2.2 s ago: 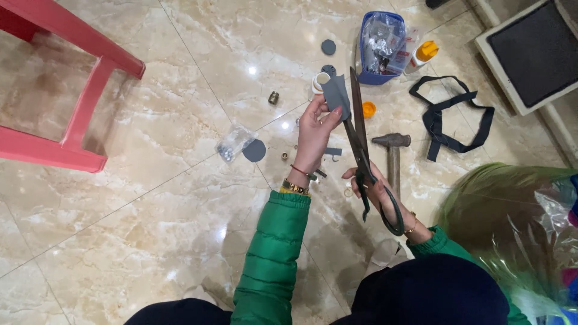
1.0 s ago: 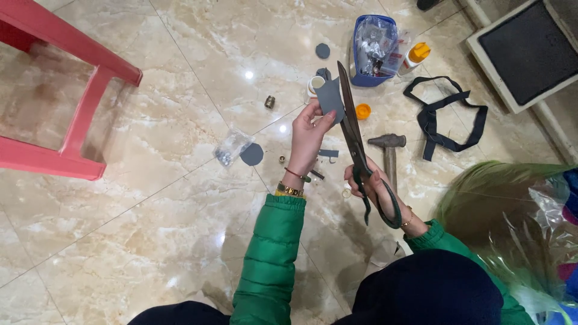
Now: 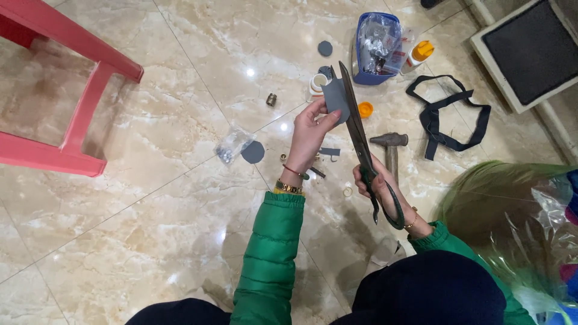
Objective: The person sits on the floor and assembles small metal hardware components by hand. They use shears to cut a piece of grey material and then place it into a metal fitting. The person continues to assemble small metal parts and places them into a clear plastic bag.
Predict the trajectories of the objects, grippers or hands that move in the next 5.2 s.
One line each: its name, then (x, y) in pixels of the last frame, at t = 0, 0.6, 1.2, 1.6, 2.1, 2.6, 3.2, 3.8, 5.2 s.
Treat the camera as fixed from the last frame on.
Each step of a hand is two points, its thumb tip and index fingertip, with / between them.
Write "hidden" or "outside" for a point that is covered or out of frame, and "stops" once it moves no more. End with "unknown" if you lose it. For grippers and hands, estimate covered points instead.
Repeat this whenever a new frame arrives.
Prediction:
grey fabric piece: (336, 98) (337, 101) (337, 102) (336, 104) (345, 108) stops
left hand: (337, 113)/(334, 99) (334, 109)/(327, 89) (336, 107)/(328, 95) (340, 113)/(340, 110) (346, 115)/(346, 114) (343, 114)/(343, 113) (346, 115)/(345, 116) (340, 110)/(338, 110) (346, 117)/(347, 114)

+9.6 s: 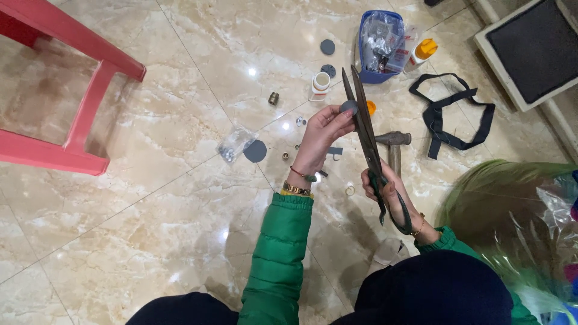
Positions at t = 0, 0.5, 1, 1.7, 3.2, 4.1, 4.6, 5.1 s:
grey fabric piece: (349, 108) (352, 109) (351, 109) (348, 108) (346, 107) (342, 108) (351, 120) (349, 125)
left hand: (352, 113)/(352, 111) (353, 114)/(354, 112) (352, 113)/(353, 112) (346, 110)/(347, 108) (347, 112)/(348, 109) (338, 110)/(340, 108) (347, 121)/(347, 119) (345, 125)/(346, 123)
right hand: (395, 182)/(363, 153) (394, 183)/(363, 156) (394, 183)/(362, 157) (391, 183)/(361, 157) (393, 184)/(360, 175) (390, 187)/(364, 159) (405, 184)/(363, 169) (404, 188)/(364, 168)

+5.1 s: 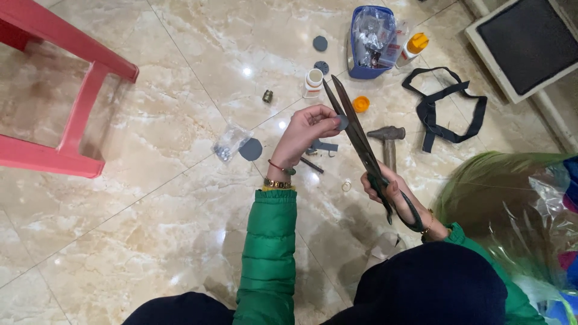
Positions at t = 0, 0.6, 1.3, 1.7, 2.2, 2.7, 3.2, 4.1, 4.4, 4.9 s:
large black shears: (367, 157) (350, 141) (293, 124) stops
grey fabric piece: (341, 122) (272, 127) (273, 138) (281, 138) stops
jagged grey fabric offcut: hidden (323, 124) (323, 124) (323, 124) (315, 126) (309, 131) (303, 129) (286, 124) stops
left hand: (337, 122)/(338, 120) (271, 128)/(269, 128) (272, 141)/(272, 140) (276, 138)/(273, 141) (275, 143)/(273, 142) (271, 142)/(272, 142) (269, 143)/(272, 141) (279, 145)/(275, 144) stops
right hand: (397, 182)/(358, 164) (346, 156)/(363, 135) (351, 136)/(344, 115) (298, 135)/(298, 127) (297, 137)/(301, 130) (294, 134)/(295, 123) (301, 122)/(301, 121) (278, 133)/(276, 132) (285, 135)/(281, 131) (282, 140)/(282, 136)

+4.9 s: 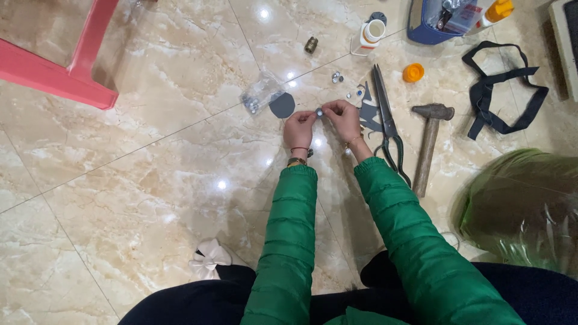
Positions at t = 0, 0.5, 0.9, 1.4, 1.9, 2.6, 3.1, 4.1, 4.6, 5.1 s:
small brass ring: hidden hidden hidden hidden hidden hidden hidden (371, 130) (326, 120) (327, 117)
dark metal punch rod: (346, 131) (346, 131) (346, 131) (346, 131) (346, 131) (353, 125) (352, 121) (350, 111) stops
right hand: (323, 112)/(323, 107) (354, 101)/(353, 97) (366, 102)/(364, 100) (334, 122)/(351, 114) (365, 117)/(374, 112) (364, 122)/(370, 119) (354, 119)/(360, 118) (363, 132)/(371, 125) (324, 126)/(329, 117) (334, 116)/(335, 113)

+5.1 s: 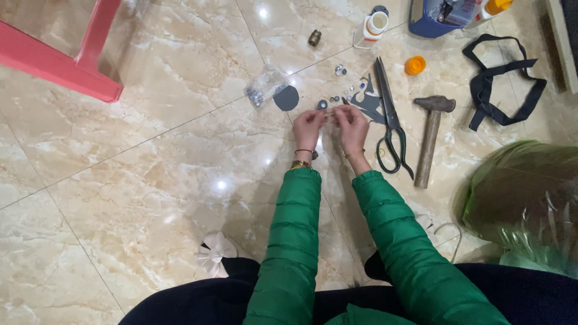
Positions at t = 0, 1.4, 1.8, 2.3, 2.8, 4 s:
right hand: (336, 111)/(336, 109) (328, 104)/(328, 100) (333, 102)/(332, 98) (328, 105)/(327, 101) stops

